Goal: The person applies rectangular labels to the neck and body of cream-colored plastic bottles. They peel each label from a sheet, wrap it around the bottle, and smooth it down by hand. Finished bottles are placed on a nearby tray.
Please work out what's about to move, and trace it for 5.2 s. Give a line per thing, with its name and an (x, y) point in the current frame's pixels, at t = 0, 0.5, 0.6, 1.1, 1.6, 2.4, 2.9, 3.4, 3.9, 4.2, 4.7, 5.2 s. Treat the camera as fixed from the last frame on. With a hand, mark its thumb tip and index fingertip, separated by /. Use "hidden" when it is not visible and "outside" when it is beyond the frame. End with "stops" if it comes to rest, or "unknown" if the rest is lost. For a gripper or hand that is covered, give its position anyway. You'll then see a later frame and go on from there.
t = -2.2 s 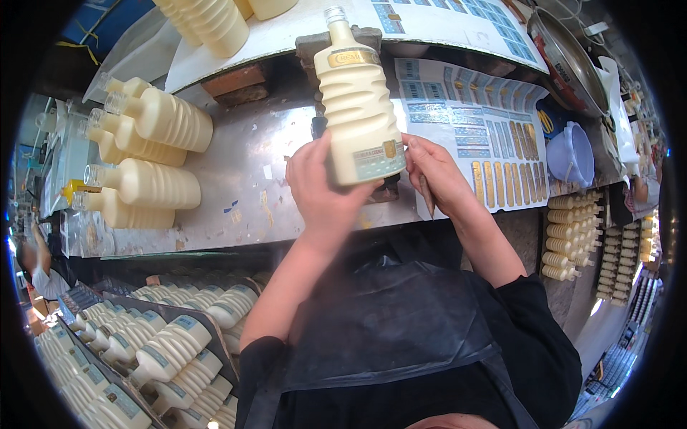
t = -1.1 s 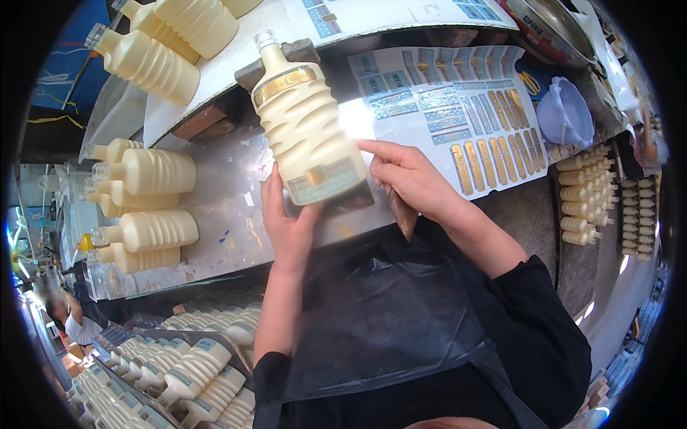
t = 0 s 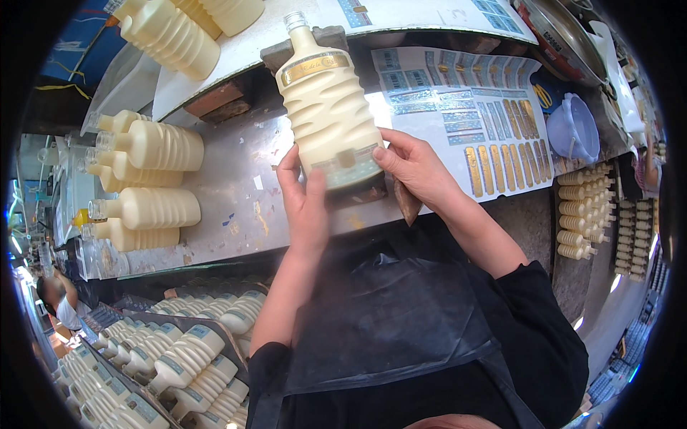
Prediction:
brown flat scraper: (407, 201) (362, 149) (354, 157) (385, 157) (403, 141) (386, 156) (376, 166) (394, 165) (393, 151) (356, 159) (363, 167) (368, 175)
left hand: (317, 169)/(299, 145) (320, 171)/(298, 144) (312, 168)/(298, 143) (325, 158)/(292, 138) (337, 181)/(297, 143) (342, 175)/(309, 142) (345, 183)/(303, 145) (306, 163)/(294, 138) (330, 178)/(294, 145) (342, 176)/(304, 142) (345, 175)/(306, 143) (338, 180)/(300, 146)
right hand: (374, 149)/(365, 137) (371, 153)/(362, 132) (375, 182)/(363, 168) (392, 158)/(394, 132) (401, 151)/(401, 134) (347, 222)/(333, 212) (381, 158)/(385, 137) (399, 154)/(399, 141) (394, 160)/(397, 143) (383, 180)/(369, 171) (353, 209)/(345, 198) (374, 163)/(377, 147)

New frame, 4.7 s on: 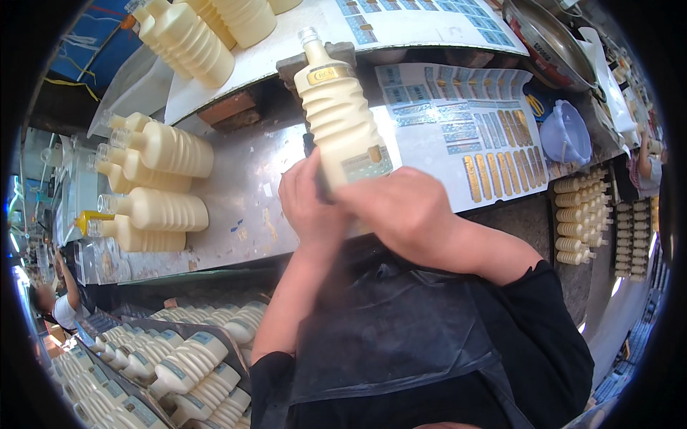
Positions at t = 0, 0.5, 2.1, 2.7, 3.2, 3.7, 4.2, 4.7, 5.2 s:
brown flat scraper: (371, 171) (375, 180) (397, 174) (357, 168) (420, 188) (475, 227) (451, 209) (450, 216) (449, 228)
light blue label strip: (463, 147) (463, 147) (463, 147) (463, 147) (463, 147) (463, 147) (462, 146) (443, 191) (420, 155)
left hand: (353, 181)/(318, 149) (346, 186)/(311, 153) (324, 178)/(305, 152) (346, 185)/(320, 150) (347, 177)/(328, 141) (339, 186)/(333, 156) (342, 187)/(333, 156) (393, 198)/(401, 191) (413, 169)/(410, 154)
right hand: (364, 208)/(357, 197) (381, 168)/(384, 154) (405, 160)/(405, 149) (380, 201)/(364, 188) (396, 148)/(372, 139) (476, 192)/(475, 192) (454, 175)/(449, 153) (440, 224)/(442, 215) (435, 173)/(417, 160)

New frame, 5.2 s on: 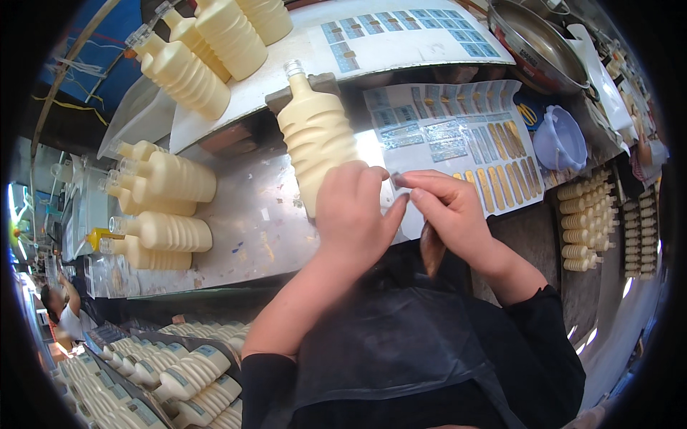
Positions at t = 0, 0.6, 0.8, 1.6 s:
brown flat scraper: (432, 248) (384, 169) (369, 146) (366, 151)
light blue label strip: (396, 180) (307, 125) (303, 112) (309, 114)
left hand: (394, 193)/(388, 180) (301, 138)/(297, 138) (285, 130)/(287, 129) (289, 122)/(287, 119)
right hand: (415, 195)/(399, 184) (336, 124)/(340, 135) (331, 107)/(335, 118) (335, 111)/(339, 119)

